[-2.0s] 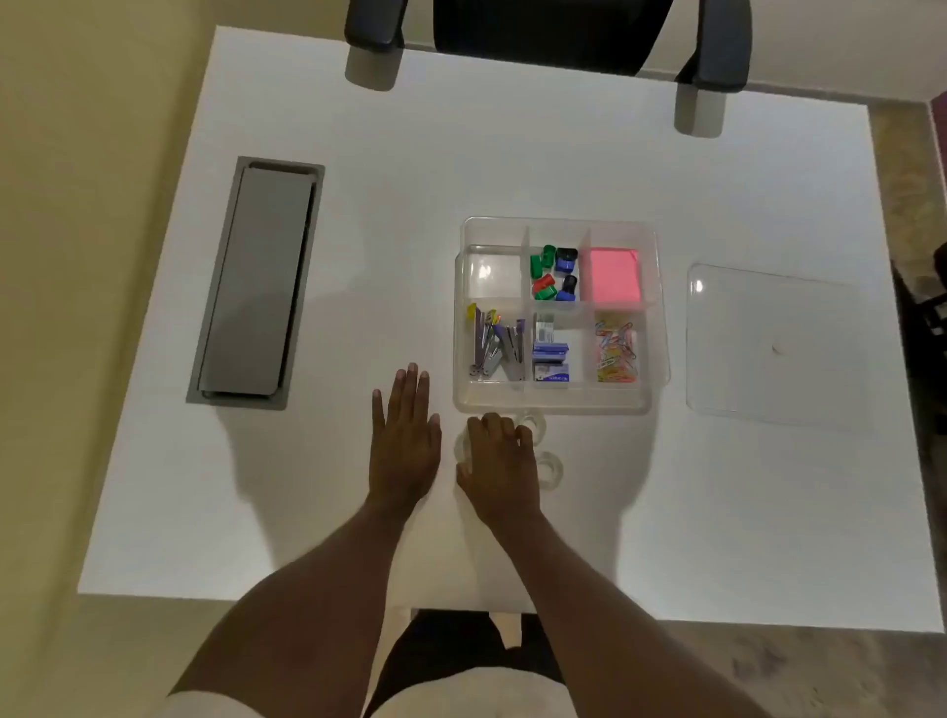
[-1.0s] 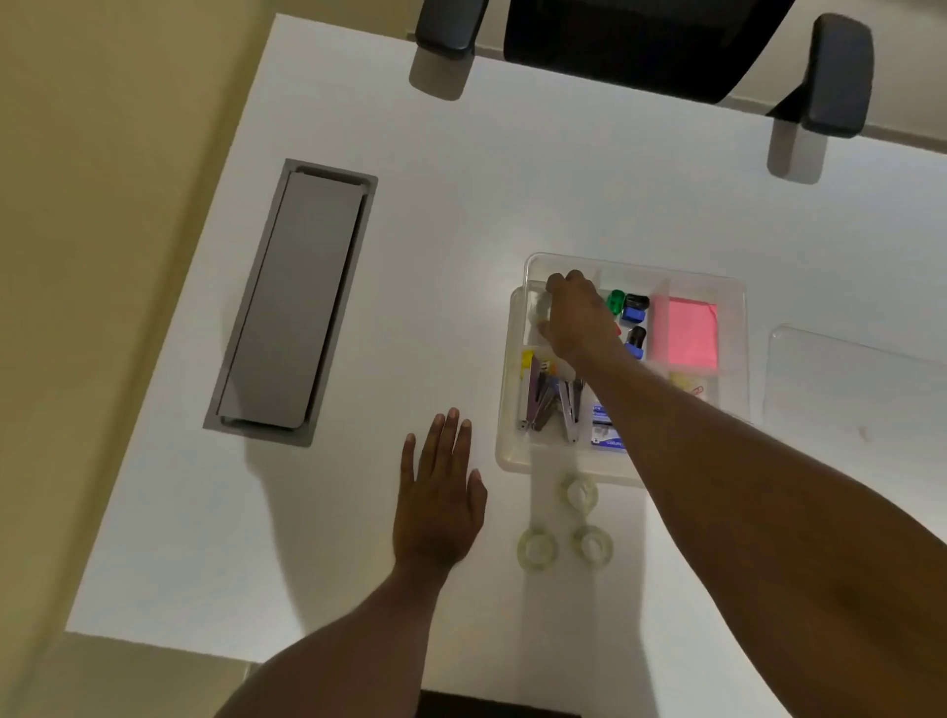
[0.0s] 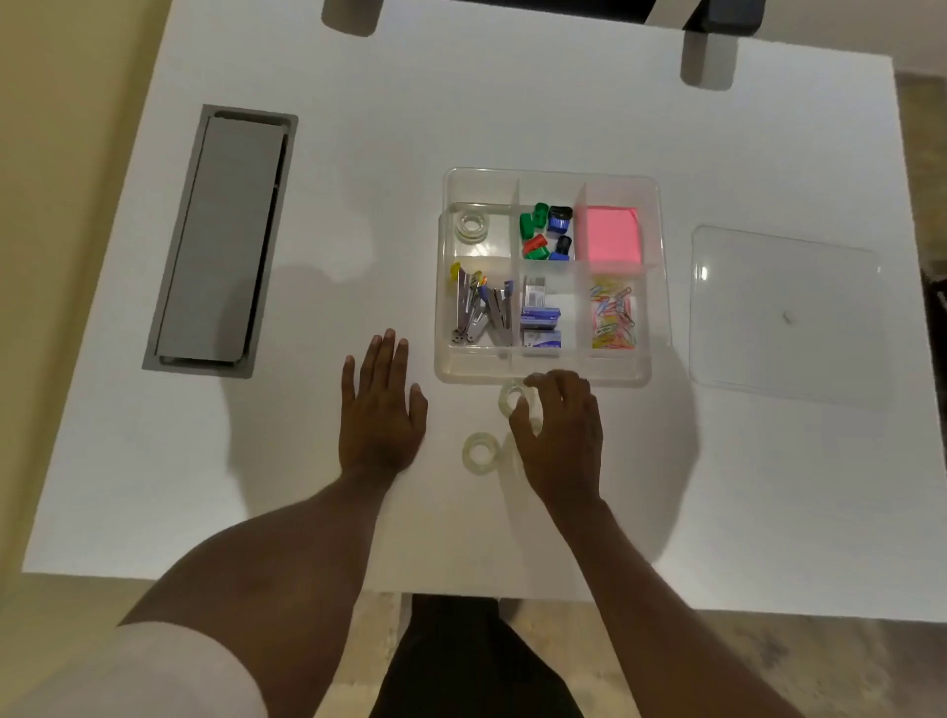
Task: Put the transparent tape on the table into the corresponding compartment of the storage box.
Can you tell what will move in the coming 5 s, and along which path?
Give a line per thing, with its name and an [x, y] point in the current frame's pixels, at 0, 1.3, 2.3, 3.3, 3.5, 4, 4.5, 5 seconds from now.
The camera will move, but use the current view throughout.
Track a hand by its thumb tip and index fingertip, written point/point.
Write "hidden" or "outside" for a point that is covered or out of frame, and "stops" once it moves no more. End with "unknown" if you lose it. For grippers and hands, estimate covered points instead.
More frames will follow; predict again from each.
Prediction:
transparent tape roll: hidden [530, 262] [468, 242] stops
transparent tape roll: [515, 400] [515, 400] [515, 400] [516, 399] [510, 413] [503, 265] [490, 212] [491, 218]
left hand: [411, 386]/[396, 342] [421, 405]/[406, 358] [414, 387]/[398, 341] stops
right hand: [523, 403]/[530, 386] [493, 263]/[515, 232] [483, 244]/[489, 239] [517, 433]/[521, 410] [512, 436]/[515, 422] [503, 289]/[509, 272] [500, 222]/[501, 216] [504, 230]/[502, 227]

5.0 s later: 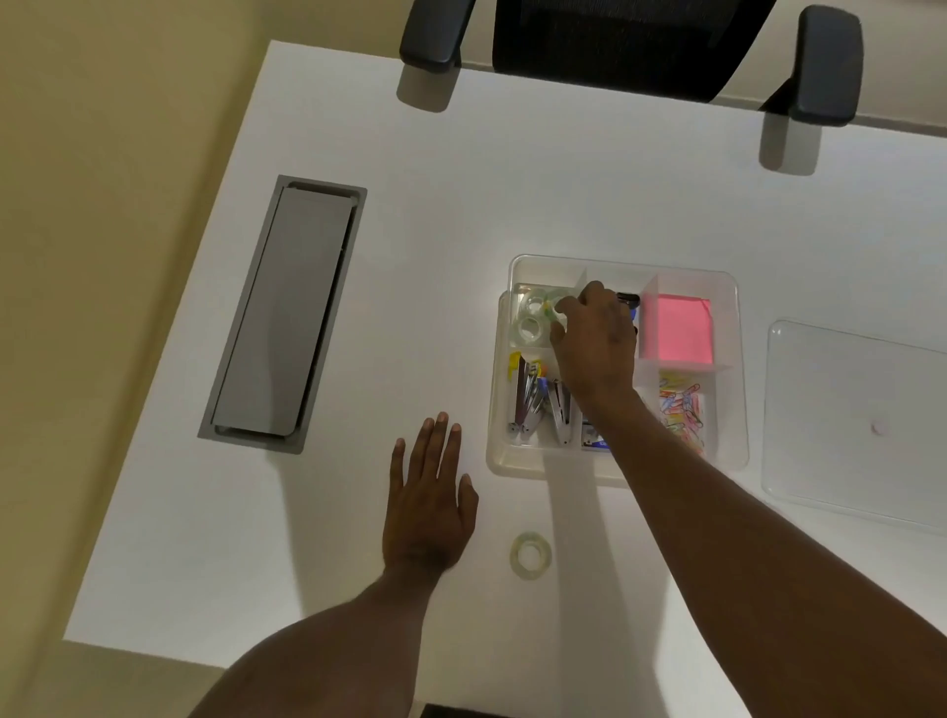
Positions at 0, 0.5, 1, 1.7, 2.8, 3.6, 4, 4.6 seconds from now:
transparent tape roll: [530, 555] [530, 555] [530, 563] [530, 566] [553, 306] [537, 306] [536, 309] [543, 319]
right hand: [571, 323]/[568, 318] [536, 408]/[543, 401] [519, 566]/[532, 542] [515, 579]/[535, 548] [566, 322]/[553, 286] [563, 323]/[540, 288] [559, 320]/[528, 287] [562, 324]/[529, 300]

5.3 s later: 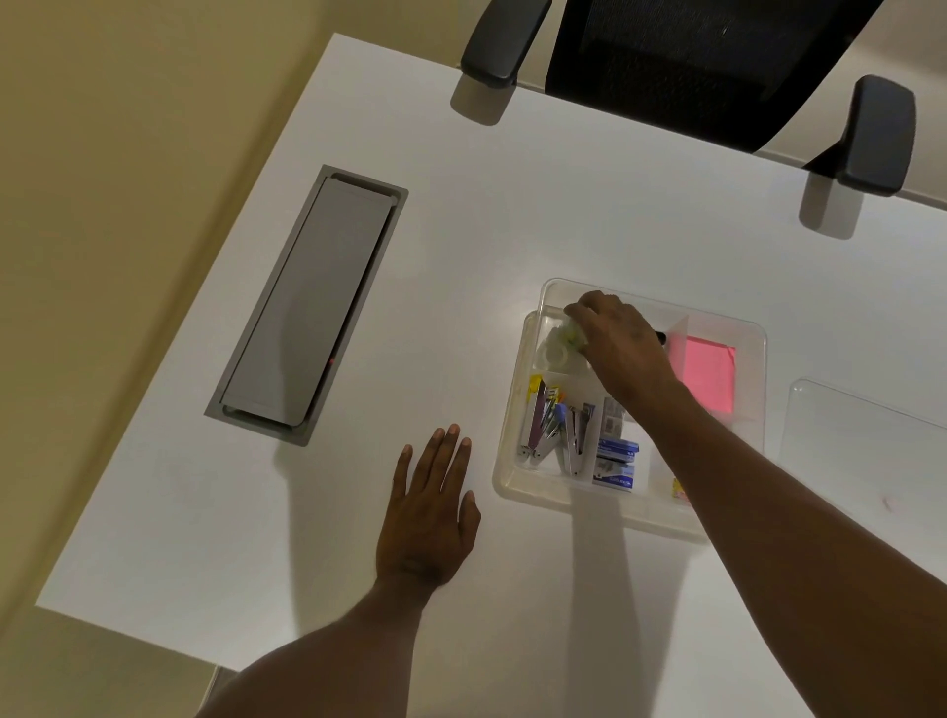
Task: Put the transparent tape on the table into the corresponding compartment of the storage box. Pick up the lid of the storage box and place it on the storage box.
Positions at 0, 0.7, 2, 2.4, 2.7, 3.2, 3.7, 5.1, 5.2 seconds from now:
transparent tape roll: [570, 336] [558, 355] hidden hidden hidden hidden hidden hidden hidden
right hand: [583, 346]/[573, 312] [569, 374]/[538, 337] [575, 365]/[552, 352] [593, 342]/[564, 319] [576, 351]/[559, 325] [580, 359]/[562, 344] [587, 417]/[601, 383] [609, 528]/[632, 485] [623, 552]/[647, 513]

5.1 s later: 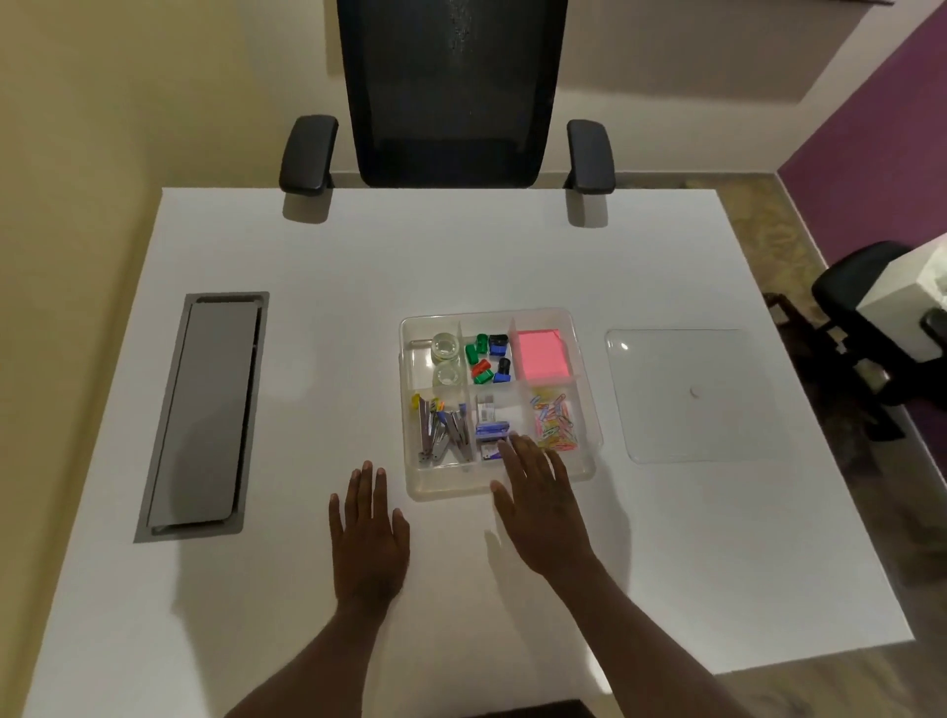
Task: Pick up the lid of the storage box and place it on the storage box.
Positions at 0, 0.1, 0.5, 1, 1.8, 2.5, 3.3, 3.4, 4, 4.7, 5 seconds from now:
clear plastic storage box lid: [695, 392] [695, 392] [695, 392] [695, 392] [696, 395] [713, 370] [585, 279] [570, 269] [532, 345] [502, 393] [496, 384]
left hand: [395, 513]/[378, 476] [395, 512]/[378, 475] [400, 497]/[392, 462] [562, 443]/[560, 409] [643, 411]/[612, 380] [632, 361]/[619, 352] [445, 276]/[460, 268] [428, 284]/[448, 273] [429, 373]/[429, 365] [415, 405]/[407, 400] [409, 397]/[400, 393]
right hand: [498, 484]/[505, 446] [515, 498]/[522, 462] [556, 481]/[564, 455] [686, 457]/[689, 436] [753, 397]/[768, 380] [799, 350]/[796, 353] [737, 250]/[703, 260] [734, 238]/[687, 257] [632, 332]/[648, 327] [596, 380]/[600, 373] [586, 372]/[591, 363]

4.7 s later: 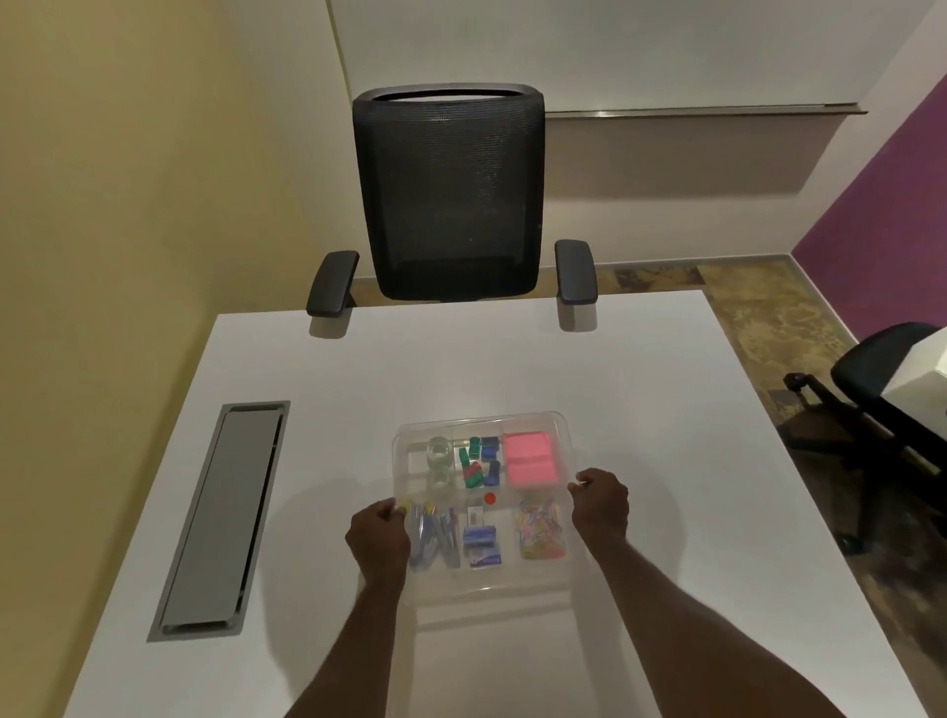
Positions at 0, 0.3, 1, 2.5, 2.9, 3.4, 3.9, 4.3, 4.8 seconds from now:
left hand: [403, 512]/[397, 507] [400, 503]/[393, 498] [441, 489]/[420, 457] [518, 540]/[490, 468] [520, 538]/[491, 468] [513, 532]/[488, 475] [472, 599]/[428, 552] [456, 578]/[429, 540] [425, 449]/[403, 419]
right hand: [575, 488]/[581, 479] [567, 478]/[574, 468] [566, 475]/[580, 462] [557, 607]/[573, 559] [568, 605]/[573, 552] [517, 591]/[519, 538] [518, 593]/[519, 540] [520, 593]/[516, 540] [528, 645]/[522, 576]

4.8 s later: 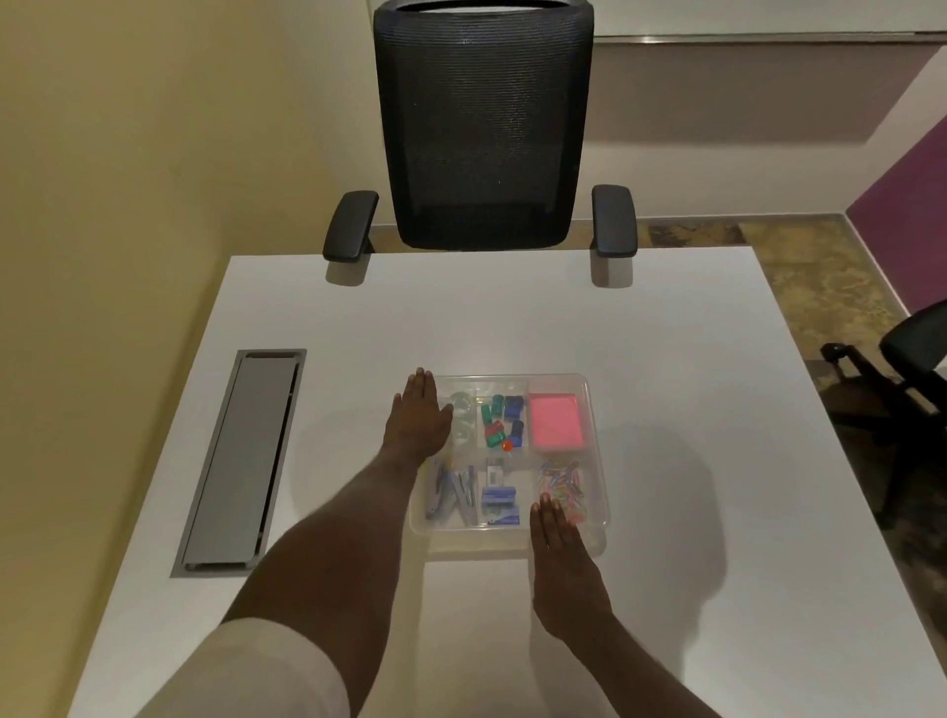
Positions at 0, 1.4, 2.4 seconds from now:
clear plastic storage box lid: [506, 446] [506, 448] [502, 393]
left hand: [446, 404]/[423, 372] [498, 527]/[485, 469] [494, 464]/[481, 412]
right hand: [547, 606]/[543, 538] [520, 527]/[529, 465] [514, 460]/[523, 407]

